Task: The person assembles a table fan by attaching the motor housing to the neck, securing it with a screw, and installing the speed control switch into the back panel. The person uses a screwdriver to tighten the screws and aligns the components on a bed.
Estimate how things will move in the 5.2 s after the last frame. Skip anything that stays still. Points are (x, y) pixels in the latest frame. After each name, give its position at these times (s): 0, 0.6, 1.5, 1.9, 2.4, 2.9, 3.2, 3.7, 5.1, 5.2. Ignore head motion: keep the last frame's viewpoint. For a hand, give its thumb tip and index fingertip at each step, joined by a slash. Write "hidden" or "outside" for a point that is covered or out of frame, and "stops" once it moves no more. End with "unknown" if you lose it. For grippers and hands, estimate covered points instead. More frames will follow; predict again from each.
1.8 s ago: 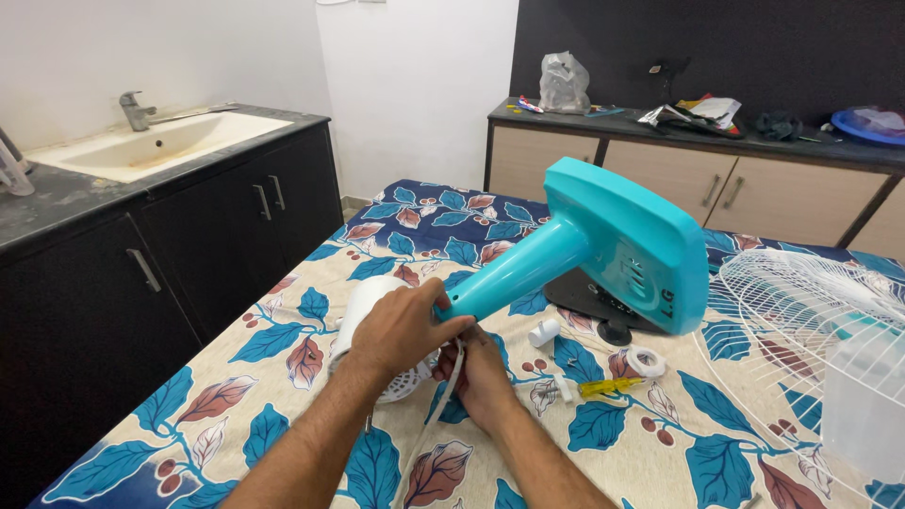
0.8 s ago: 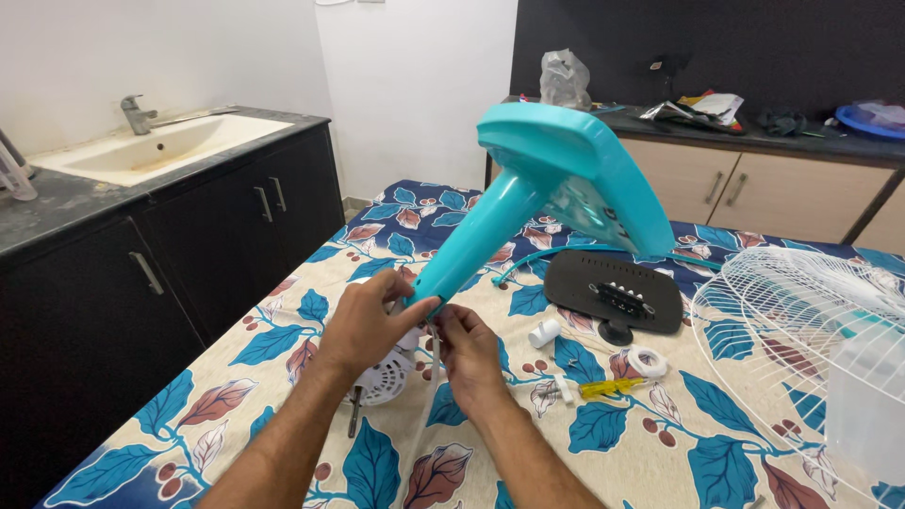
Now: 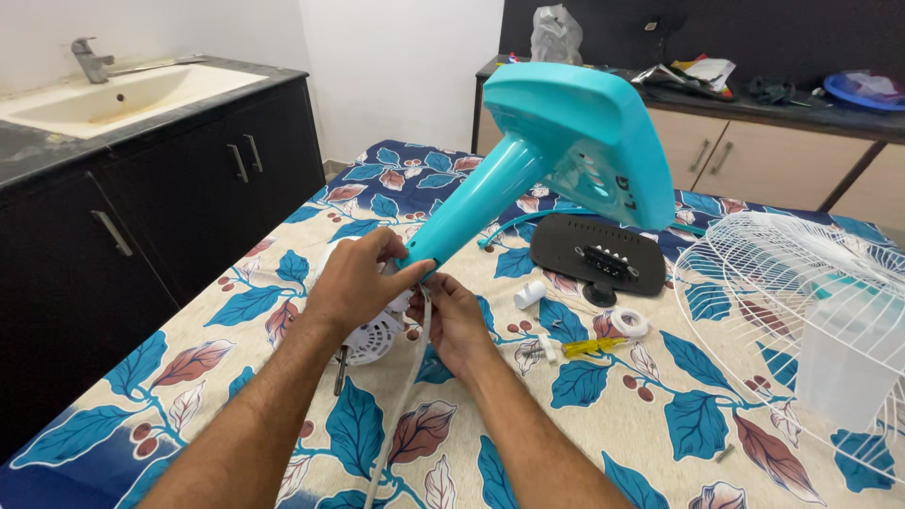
turquoise fan stand with white motor housing: (498, 184) (493, 179) (485, 173) (464, 158) (489, 175) (486, 174) (493, 174) (506, 179) stops
left hand: (430, 270)/(400, 260) (425, 269)/(396, 263) (419, 264)/(392, 259) (403, 260)/(381, 257) (424, 265)/(398, 260) (424, 266)/(399, 257) (425, 267)/(399, 260) (433, 268)/(405, 258) stops
right hand: (429, 276)/(421, 281) (429, 275)/(417, 282) (424, 277)/(416, 280) (437, 270)/(424, 270) (437, 270)/(425, 270) (432, 272)/(419, 280) (436, 263)/(420, 274) (438, 267)/(421, 273) (450, 264)/(429, 271) (445, 258)/(426, 278)

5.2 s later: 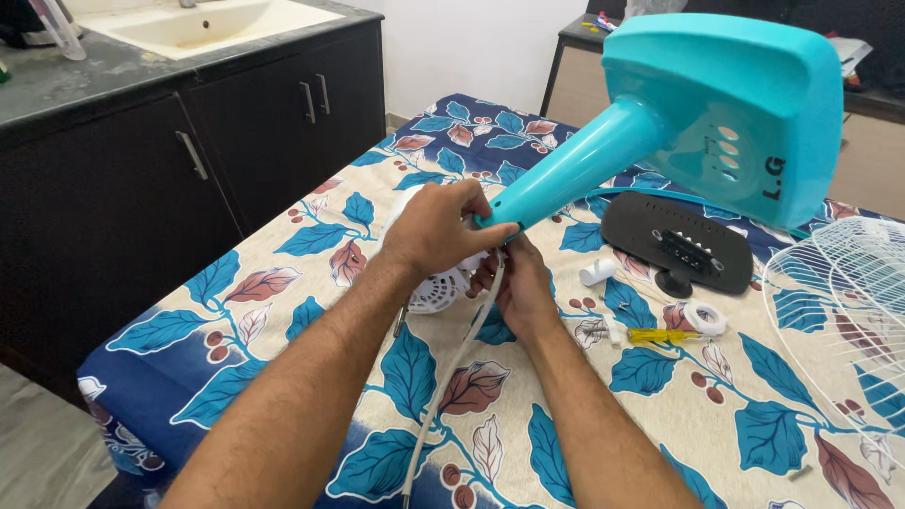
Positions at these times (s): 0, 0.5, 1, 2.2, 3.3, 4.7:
turquoise fan stand with white motor housing: (597, 153) (596, 150) (593, 148) (594, 155) (592, 151) (623, 228)
left hand: (513, 235)/(482, 216) (511, 233)/(480, 219) (508, 233)/(478, 217) (510, 236)/(480, 220) (509, 233)/(479, 217) (523, 288)/(511, 243)
right hand: (516, 225)/(492, 243) (520, 227)/(495, 235) (510, 229)/(492, 246) (511, 242)/(500, 247) (512, 223)/(489, 237) (640, 317)/(641, 303)

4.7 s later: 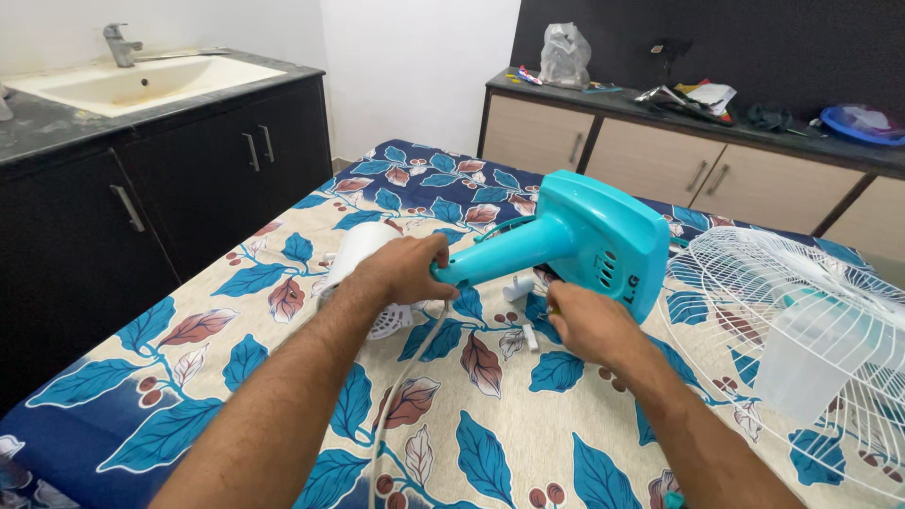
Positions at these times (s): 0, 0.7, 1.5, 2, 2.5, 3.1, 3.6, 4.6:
turquoise fan stand with white motor housing: (530, 245) (499, 262) (488, 271) (560, 239) (564, 237) (564, 234) (562, 228) (497, 272)
yellow screwdriver: hidden (459, 236) (444, 243) stops
left hand: (452, 301)/(441, 264) (454, 306)/(452, 253) (453, 303)/(445, 254) (454, 303)/(446, 252) (453, 302)/(447, 250) (453, 301)/(448, 254) (452, 301)/(457, 242) (454, 300)/(454, 243)
right hand: (553, 318)/(554, 307) (477, 234)/(469, 214) (441, 234)/(445, 221) (432, 232)/(458, 226) (441, 235)/(476, 239) (441, 236)/(461, 218) (453, 242)/(467, 229) (456, 242)/(464, 229)

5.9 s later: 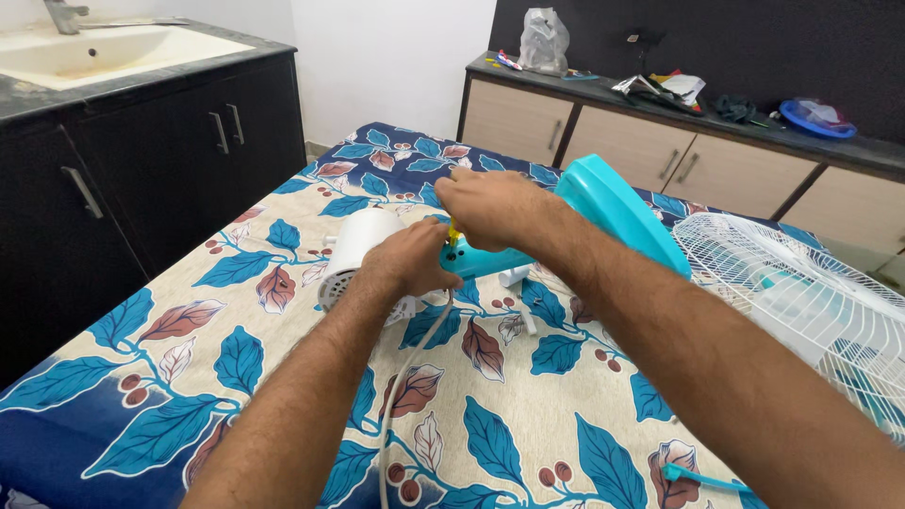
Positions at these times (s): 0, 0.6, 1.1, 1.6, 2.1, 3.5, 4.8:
right hand: (465, 231)/(455, 207) (445, 234)/(455, 221) (451, 231)/(457, 209) (469, 236)/(462, 231) (464, 236)/(471, 224) (463, 235)/(458, 227) (474, 248)/(473, 218)

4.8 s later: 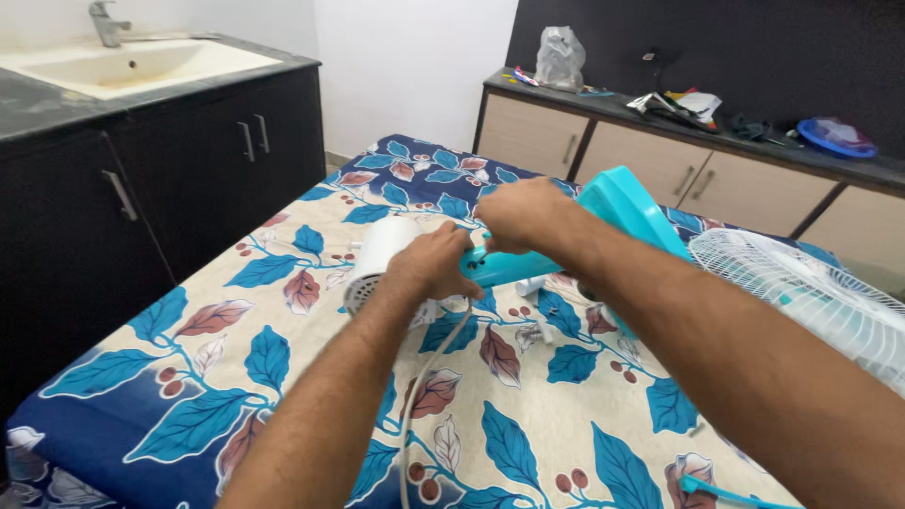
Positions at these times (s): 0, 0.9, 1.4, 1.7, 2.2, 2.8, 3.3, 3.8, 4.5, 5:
turquoise fan stand with white motor housing: (526, 266) (543, 250) stops
small white cylinder: (529, 284) (529, 284) (529, 284) (530, 290) (524, 295) (531, 289) (525, 290) (519, 294) (509, 302) (506, 299)
right hand: (490, 257)/(490, 228) (536, 297)/(532, 271) (527, 302)/(533, 265) (527, 303)/(526, 278) (517, 308)/(518, 283) (516, 303)/(525, 280) (513, 301)/(521, 283) (509, 309)/(513, 291) (512, 319)/(505, 298) (511, 300)/(515, 295)

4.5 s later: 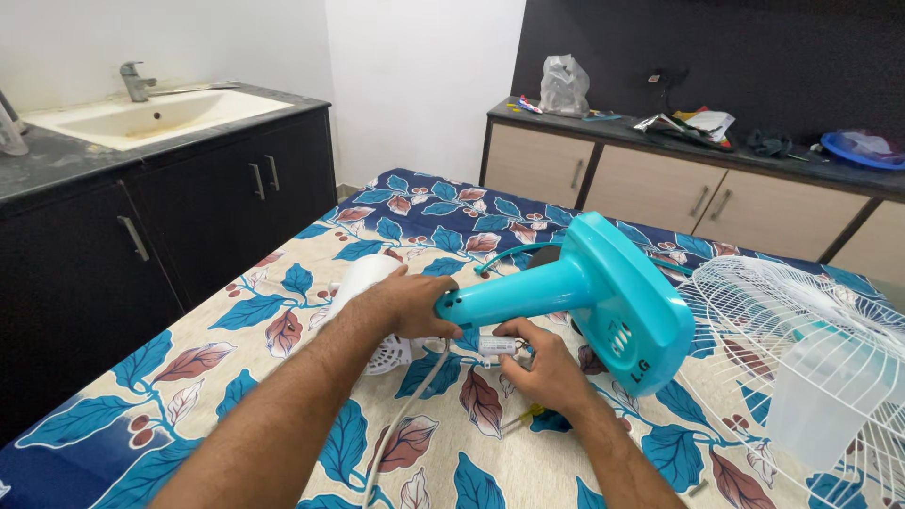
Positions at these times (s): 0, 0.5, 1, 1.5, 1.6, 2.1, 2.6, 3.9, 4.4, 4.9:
turquoise fan stand with white motor housing: (534, 290) (536, 286) (535, 293) (528, 296) (536, 295) (530, 299) (536, 295) (486, 298) (496, 293) (510, 276)
small white cylinder: (496, 345) (492, 343) (515, 331) (525, 322) (529, 334) (500, 340) (470, 346) stops
small white T-shaped knob screw: (533, 362) (533, 362) (533, 362) (533, 362) (533, 362) (533, 362) (528, 357) (493, 237) (490, 239) (475, 306)
left hand: (456, 342)/(450, 292) (460, 340)/(451, 290) (461, 338)/(450, 289) (398, 370)/(346, 294) (392, 365)/(346, 296) (497, 368)/(496, 358) (471, 329)/(450, 265) (464, 341)/(449, 292) stops
right hand: (506, 360)/(500, 338) (503, 341)/(509, 334) (521, 333)/(523, 315) (533, 301)/(528, 326) (522, 338)/(527, 337) (577, 345)/(564, 334) (528, 361)/(528, 350) (489, 254)/(503, 242) (492, 247)/(496, 237) (484, 317)/(482, 308)

